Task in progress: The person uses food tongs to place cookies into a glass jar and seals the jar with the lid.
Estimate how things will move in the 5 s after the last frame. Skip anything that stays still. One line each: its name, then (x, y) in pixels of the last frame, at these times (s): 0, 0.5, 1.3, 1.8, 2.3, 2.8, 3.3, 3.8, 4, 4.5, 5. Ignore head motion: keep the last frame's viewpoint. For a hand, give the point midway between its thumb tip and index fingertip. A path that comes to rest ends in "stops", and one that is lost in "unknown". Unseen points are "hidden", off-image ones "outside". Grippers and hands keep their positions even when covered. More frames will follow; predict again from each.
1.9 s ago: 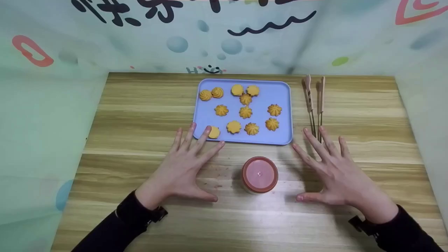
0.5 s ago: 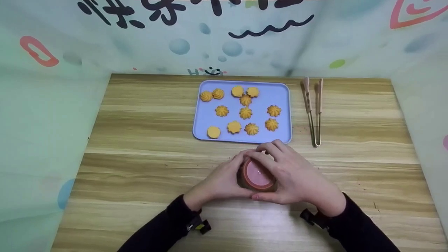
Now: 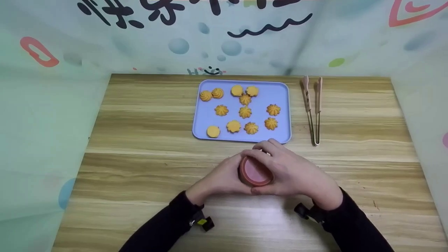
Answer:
reddish-brown round jar lid: (256, 171) (256, 157) (253, 153) stops
clear glass jar: (255, 175) (255, 162) hidden hidden (252, 158) (253, 158) (253, 159) (254, 159) (253, 158) hidden hidden
left hand: (258, 167) (260, 153) (255, 151) stops
right hand: (247, 167) (243, 152) (239, 149) (239, 150) (245, 149) (249, 147) (245, 153) (246, 151) (249, 147) (247, 153) (241, 152)

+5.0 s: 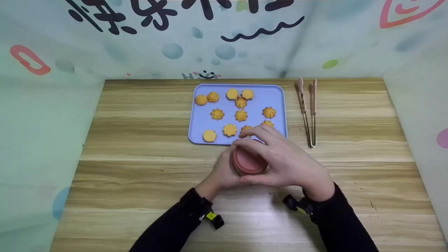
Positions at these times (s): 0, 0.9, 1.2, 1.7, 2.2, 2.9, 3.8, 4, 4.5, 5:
reddish-brown round jar lid: (250, 158) (251, 159) (251, 161) (251, 157) (252, 159) (251, 162) (290, 131) (293, 129) (320, 115) (333, 119)
right hand: (237, 157) (244, 157) (243, 162) (243, 150) (245, 153) (247, 162) (287, 125) (290, 122) (316, 107) (330, 108)

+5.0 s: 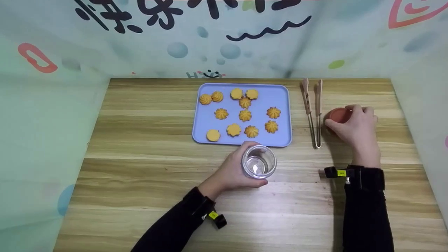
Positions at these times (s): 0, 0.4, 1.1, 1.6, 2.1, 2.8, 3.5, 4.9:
pink paw-shaped food tongs: (314, 112) (314, 112) (314, 112) (312, 111) (311, 111) (314, 95) (295, 110) (298, 120)
right hand: (335, 108) (335, 110) (325, 103) (313, 107) (313, 110) (314, 94) (297, 108) (298, 119)

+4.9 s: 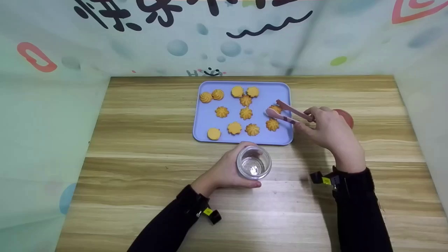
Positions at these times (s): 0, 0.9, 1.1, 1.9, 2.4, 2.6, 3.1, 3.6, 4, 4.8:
pink paw-shaped food tongs: (300, 118) (300, 117) (299, 117) (298, 115) (297, 113) (297, 113) (298, 130) (295, 149) (291, 154) (290, 157)
golden swirl cookie: (275, 110) (276, 109) (275, 108) (271, 107) (269, 106) (267, 105) (260, 126) (251, 153) (249, 160) (248, 166)
right hand: (300, 117) (301, 118) (301, 117) (299, 115) (299, 112) (300, 113) (304, 130) (302, 149) (295, 154) (291, 156)

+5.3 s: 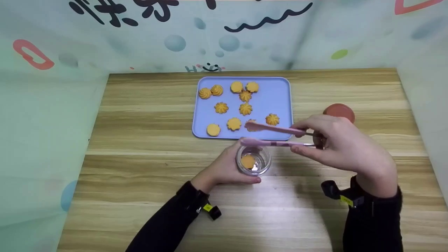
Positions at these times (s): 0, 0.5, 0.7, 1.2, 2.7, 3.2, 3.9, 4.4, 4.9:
pink paw-shaped food tongs: (288, 137) (299, 116) (300, 118) (300, 122) (298, 125) (298, 124) (300, 123) (298, 145) (297, 152)
golden swirl cookie: (272, 120) (272, 120) (272, 120) (272, 120) (271, 121) (270, 119) (262, 117) (253, 144) (254, 153)
right hand: (292, 137) (302, 117) (302, 117) (304, 121) (304, 128) (305, 124) (305, 125) (304, 144) (301, 152)

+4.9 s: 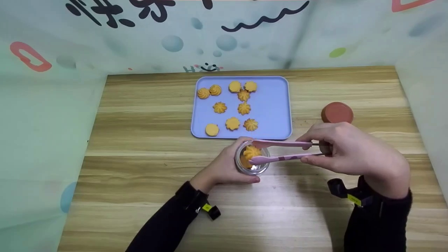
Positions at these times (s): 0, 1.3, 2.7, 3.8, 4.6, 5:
pink paw-shaped food tongs: (295, 150) (291, 156) (287, 121) (276, 128) stops
golden swirl cookie: (252, 153) (251, 157) (255, 163) stops
right hand: (299, 150) (295, 155) (289, 121) (278, 126) stops

